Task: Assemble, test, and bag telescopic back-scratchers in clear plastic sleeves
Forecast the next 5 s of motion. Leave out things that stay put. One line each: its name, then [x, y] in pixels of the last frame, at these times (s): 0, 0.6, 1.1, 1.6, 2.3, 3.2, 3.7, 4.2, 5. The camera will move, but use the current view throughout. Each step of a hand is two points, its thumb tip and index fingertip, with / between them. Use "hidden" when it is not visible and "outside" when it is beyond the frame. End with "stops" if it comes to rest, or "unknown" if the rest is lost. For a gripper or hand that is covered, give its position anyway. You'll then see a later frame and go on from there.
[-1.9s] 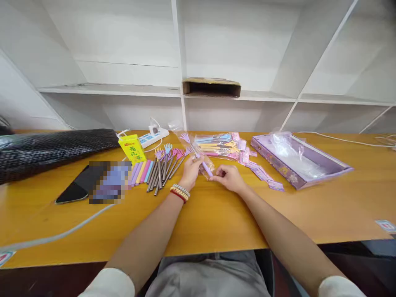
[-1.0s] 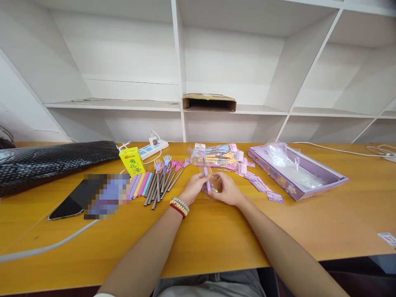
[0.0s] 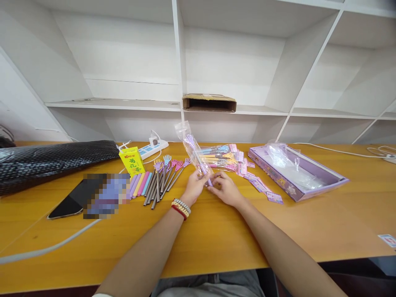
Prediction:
purple telescopic back-scratcher: [198, 161] [209, 176] [229, 178] [244, 170] [241, 177] [235, 173] [232, 174] [226, 174] [228, 172]
clear plastic sleeve: [192, 150] [178, 153] [184, 165] [188, 171] [195, 180] stops
left hand: [212, 173]/[210, 171] [204, 166]/[201, 166] [193, 165]/[188, 162] unknown
right hand: [210, 189]/[213, 188] [211, 187]/[214, 188] [227, 183]/[229, 185] [242, 159]/[241, 156] [277, 153]/[259, 156] [248, 129]/[252, 150] [236, 134]/[246, 152] [221, 142]/[231, 155] [243, 148]/[229, 152]

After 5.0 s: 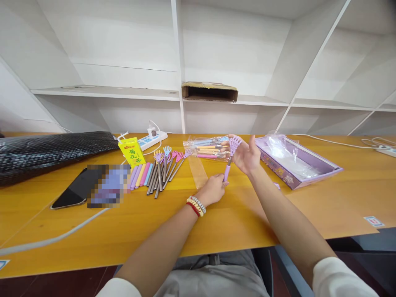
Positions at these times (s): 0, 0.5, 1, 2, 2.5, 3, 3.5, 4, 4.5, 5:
purple telescopic back-scratcher: [230, 162] [233, 160] [229, 165] [222, 167] [229, 169] [233, 166] [223, 169] [221, 172] [220, 173] [219, 175]
clear plastic sleeve: [197, 170] [197, 170] [203, 170] [203, 164] [205, 169] [208, 163] [198, 160] [184, 152] [185, 152] [190, 157]
left hand: [227, 181]/[226, 184] [220, 173]/[215, 171] [207, 186]/[202, 175] [213, 188]/[210, 178] [213, 187]/[210, 175] [207, 169]/[206, 171] [201, 167]/[189, 158] [190, 162]/[181, 158] [196, 163]/[189, 158] [205, 168]/[204, 168]
right hand: [246, 137]/[231, 142] [231, 163]/[227, 163] [227, 165]/[225, 168] [217, 180]/[224, 177] [221, 180]/[224, 174] [221, 175]/[230, 172] [217, 175]/[226, 178] [220, 177]/[226, 181] [218, 177]/[225, 181] [216, 179]/[220, 183]

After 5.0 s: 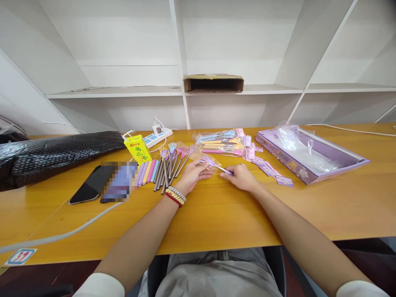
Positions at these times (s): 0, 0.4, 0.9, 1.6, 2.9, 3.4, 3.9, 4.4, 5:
purple telescopic back-scratcher: [225, 171] [224, 177] [224, 179] [226, 204] [223, 160] [222, 159] [225, 160] [229, 159] [234, 158]
clear plastic sleeve: [192, 153] [193, 153] [198, 146] [220, 157] [268, 135] [266, 137] [258, 143] [250, 149] [241, 149]
left hand: [209, 163]/[209, 164] [209, 164]/[209, 163] [218, 172]/[216, 172] [220, 189]/[222, 190] [207, 171]/[209, 169] [206, 169]/[207, 166] [209, 170]/[210, 164] [214, 174]/[215, 164] [222, 185]/[217, 167]
right hand: [221, 174]/[226, 178] [218, 180]/[219, 163] [217, 178]/[218, 162] [221, 171]/[222, 174] [247, 150]/[248, 155] [247, 150]/[246, 155] [252, 146]/[246, 149] [247, 148]/[244, 152] [234, 156]/[230, 161]

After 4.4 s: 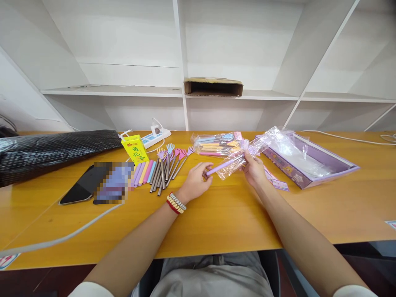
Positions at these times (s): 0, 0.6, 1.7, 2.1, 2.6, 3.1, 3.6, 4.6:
clear plastic sleeve: [249, 153] [240, 153] [235, 157] [234, 159] [233, 161] [233, 161] [235, 159] [232, 157]
left hand: [212, 177]/[214, 166] [220, 187]/[216, 170] [216, 181]/[219, 165] [214, 181]/[219, 169] [220, 186]/[220, 170] [220, 190]/[221, 166] [210, 192]/[227, 180] [222, 186]/[219, 181]
right hand: [245, 152]/[242, 156] [233, 160]/[228, 164] [227, 165]/[224, 168] [228, 163]/[225, 170] [226, 167]/[225, 171] [224, 170]/[223, 172] [228, 166]/[228, 170] [223, 173]/[221, 174]

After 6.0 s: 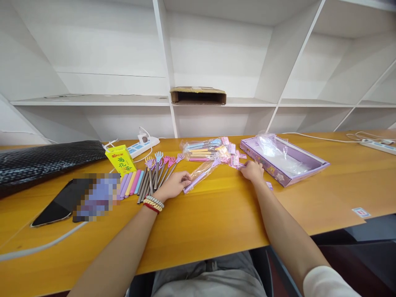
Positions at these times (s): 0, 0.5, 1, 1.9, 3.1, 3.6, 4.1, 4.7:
pink and purple label card: [241, 166] [233, 160] [235, 159] [242, 156] [233, 161] [236, 162] stops
right hand: [241, 168]/[245, 166] [232, 161]/[235, 164] [232, 162]/[235, 165] [242, 155]/[245, 162] [231, 166]/[235, 170] [238, 165]/[240, 162] unknown

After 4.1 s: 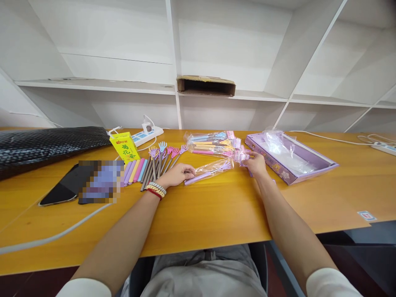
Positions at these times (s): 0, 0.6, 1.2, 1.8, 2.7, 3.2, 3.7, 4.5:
purple telescopic back-scratcher: [206, 174] [206, 173] [206, 173] [206, 174] [206, 174] [207, 174] [207, 172] [169, 160]
clear plastic sleeve: [211, 169] [211, 169] [211, 169] [211, 170] [211, 170] [212, 170] [212, 169] [170, 154]
left hand: [196, 177]/[195, 177] [196, 176]/[195, 176] [196, 176]/[196, 176] [195, 176]/[196, 176] [195, 176]/[196, 175] [196, 176]/[195, 175] [196, 176]/[196, 175] [165, 163]/[165, 164]

